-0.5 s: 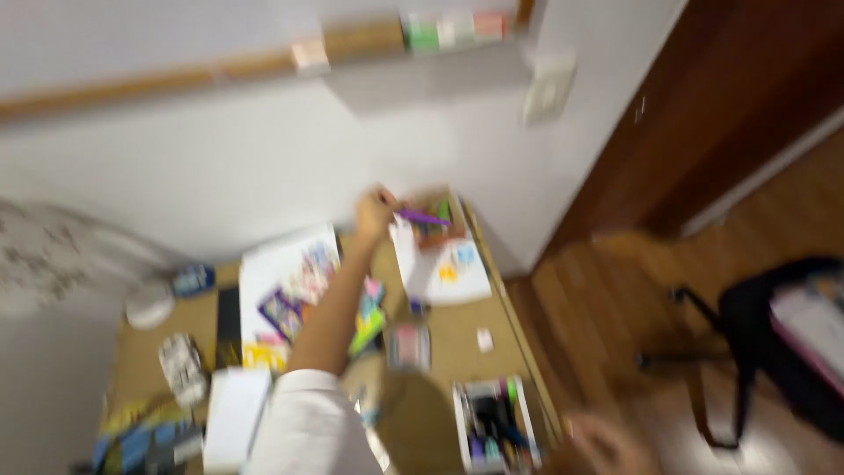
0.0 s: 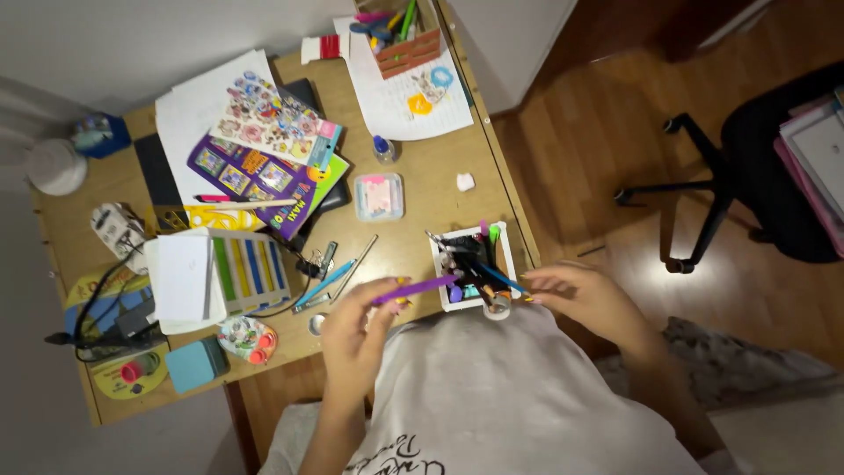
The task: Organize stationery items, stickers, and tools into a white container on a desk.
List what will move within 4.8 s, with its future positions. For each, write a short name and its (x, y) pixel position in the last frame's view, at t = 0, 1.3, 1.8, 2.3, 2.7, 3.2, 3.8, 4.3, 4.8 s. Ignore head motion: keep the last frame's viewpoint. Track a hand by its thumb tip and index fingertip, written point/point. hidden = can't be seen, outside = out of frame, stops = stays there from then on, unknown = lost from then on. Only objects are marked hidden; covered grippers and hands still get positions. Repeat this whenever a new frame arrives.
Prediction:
purple pen: (415, 288) hidden (508, 266) (518, 265) (515, 267) (503, 278) (498, 272) (513, 265) (509, 254)
light blue slim tool: (324, 284) (324, 284) (324, 284) (324, 284) (324, 284) (343, 277) (360, 279) (501, 282) (510, 270)
left hand: (397, 304)/(395, 285) (504, 273)/(502, 256) (490, 285)/(495, 268) (508, 282)/(505, 264) (500, 294)/(502, 273) (340, 283)/(339, 270) (365, 291)/(352, 263) (504, 288)/(498, 272) (494, 280)/(493, 261)
right hand: (539, 298)/(530, 277) (499, 240)/(487, 225) (509, 270)/(512, 258) (519, 275)/(518, 253) (511, 279)/(515, 256) (505, 284)/(506, 271) (503, 281)/(505, 264) (511, 278)/(505, 253) (510, 286)/(508, 247)

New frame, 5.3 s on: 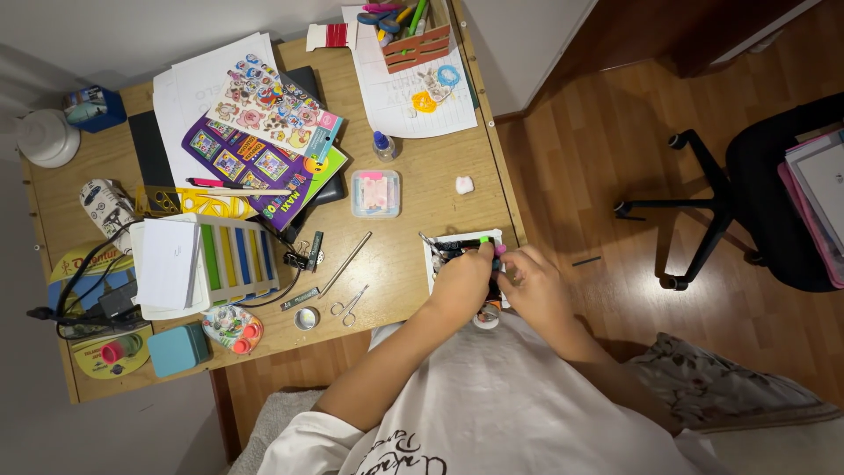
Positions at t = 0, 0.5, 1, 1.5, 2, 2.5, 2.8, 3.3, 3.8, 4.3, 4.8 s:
black makeup brush: (473, 284) (473, 284) (473, 284) (473, 284) (472, 281) (463, 279) (463, 273) (458, 269) (459, 267) (454, 264) (457, 271)
left hand: (480, 276)/(483, 260) (475, 276)/(476, 264) (368, 286)/(362, 277) (351, 294)/(348, 282) (366, 295)/(362, 287) (440, 318)/(445, 304) (442, 335)/(464, 305) (449, 286)/(451, 275) (453, 267)/(454, 256) (445, 274)/(444, 254) (451, 276)/(453, 269)
right hand: (499, 276)/(502, 261) (501, 274)/(507, 261) (500, 276)/(508, 270) (501, 298)/(495, 286) (505, 298)/(493, 293) (486, 295)/(475, 280) (496, 291)/(473, 273) (468, 273)/(466, 258) (462, 271)/(470, 268) (460, 282)/(465, 274) (466, 274)/(475, 280)

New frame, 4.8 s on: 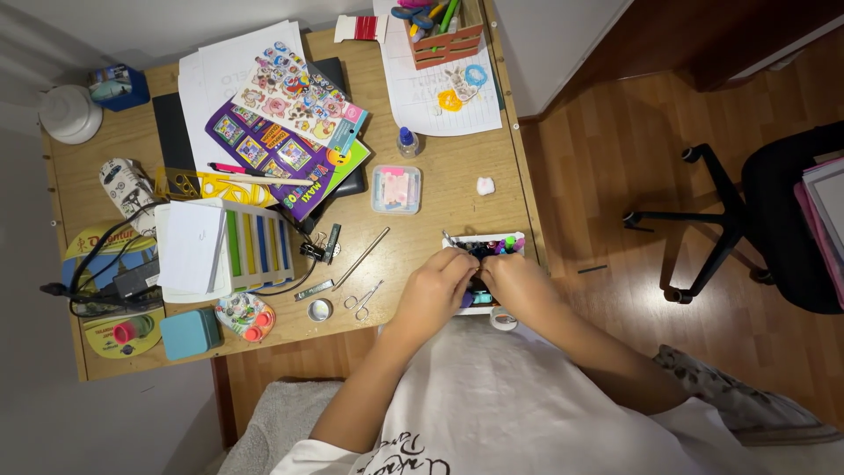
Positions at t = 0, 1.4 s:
left hand: (472, 273)/(474, 266) (352, 268)/(352, 260)
right hand: (482, 272)/(491, 279) (536, 308)/(541, 280)

